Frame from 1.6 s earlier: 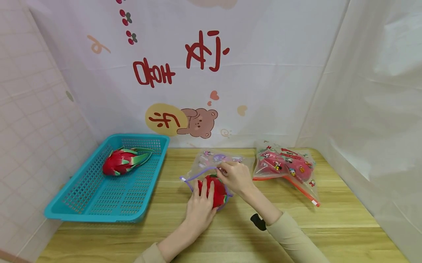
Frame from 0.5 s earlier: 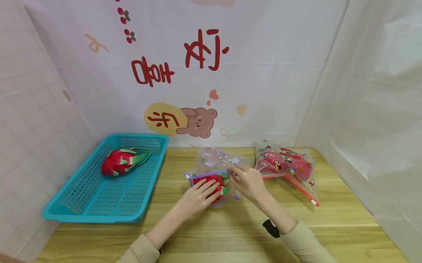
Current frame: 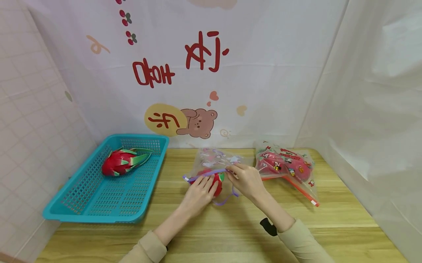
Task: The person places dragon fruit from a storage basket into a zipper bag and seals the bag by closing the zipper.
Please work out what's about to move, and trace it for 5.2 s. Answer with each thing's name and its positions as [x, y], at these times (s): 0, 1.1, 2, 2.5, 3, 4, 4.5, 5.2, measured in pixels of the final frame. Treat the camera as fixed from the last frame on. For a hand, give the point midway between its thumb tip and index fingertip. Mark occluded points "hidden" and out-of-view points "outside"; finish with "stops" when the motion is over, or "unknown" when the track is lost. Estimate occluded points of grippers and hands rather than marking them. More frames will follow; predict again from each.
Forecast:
red dragon fruit: [208, 183] [207, 181] [208, 177] [207, 176] [206, 175] [208, 175] [206, 169] [205, 161]
left hand: [216, 189] [213, 193] [214, 186] [213, 185] [213, 188] [217, 188] [215, 182] [212, 175]
right hand: [226, 173] [230, 178] [234, 181] [235, 176] [232, 175] [230, 172] [229, 170] [229, 169]

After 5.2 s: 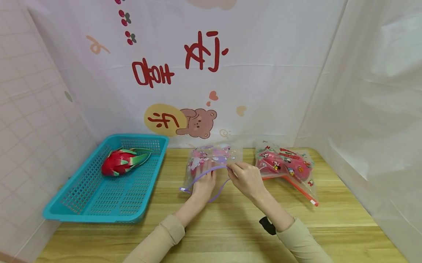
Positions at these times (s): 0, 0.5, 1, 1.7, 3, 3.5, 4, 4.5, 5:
left hand: [211, 175] [210, 174] [210, 170] [208, 167] [201, 179] [140, 143] [122, 156] [123, 165] [125, 166]

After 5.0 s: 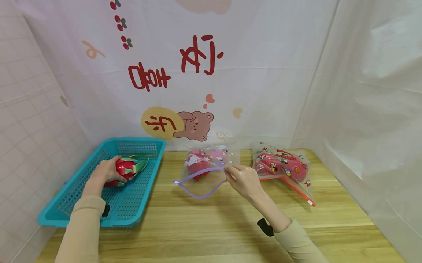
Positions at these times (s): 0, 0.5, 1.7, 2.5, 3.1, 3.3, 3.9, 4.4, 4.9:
red dragon fruit: [123, 170] [129, 165] [142, 151] [170, 177] [184, 192] [187, 194] [192, 192] [195, 192] [197, 188]
left hand: [122, 170] [129, 166] [139, 153] [170, 182] [184, 198] [187, 200] [194, 198] [200, 199] [202, 194]

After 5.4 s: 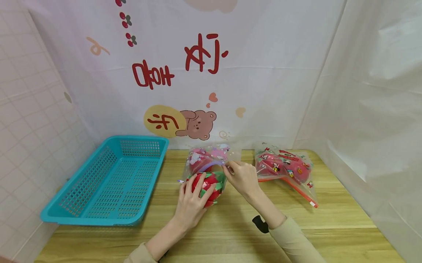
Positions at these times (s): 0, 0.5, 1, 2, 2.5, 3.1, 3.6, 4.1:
red dragon fruit: [205, 188] [208, 186] [209, 183] [210, 186] [215, 187] stops
left hand: [213, 197] [219, 194] [213, 188] [220, 191] [228, 197] [220, 196] [220, 194] [223, 193]
right hand: [225, 168] [225, 169] [227, 170] [227, 168] [229, 164] [230, 168] [232, 173] [232, 175]

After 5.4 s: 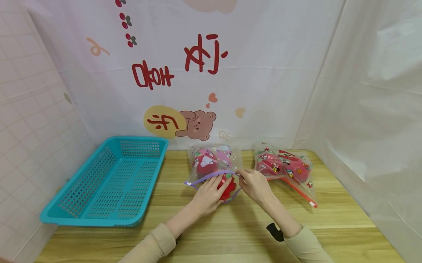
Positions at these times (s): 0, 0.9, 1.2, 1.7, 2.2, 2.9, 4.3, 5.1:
red dragon fruit: [222, 186] [222, 182] [222, 181] [222, 178] [221, 174] [221, 173] [222, 170] [223, 170]
left hand: [228, 191] [230, 190] [230, 192] [230, 191] [229, 188] [230, 187] [230, 182] [232, 184]

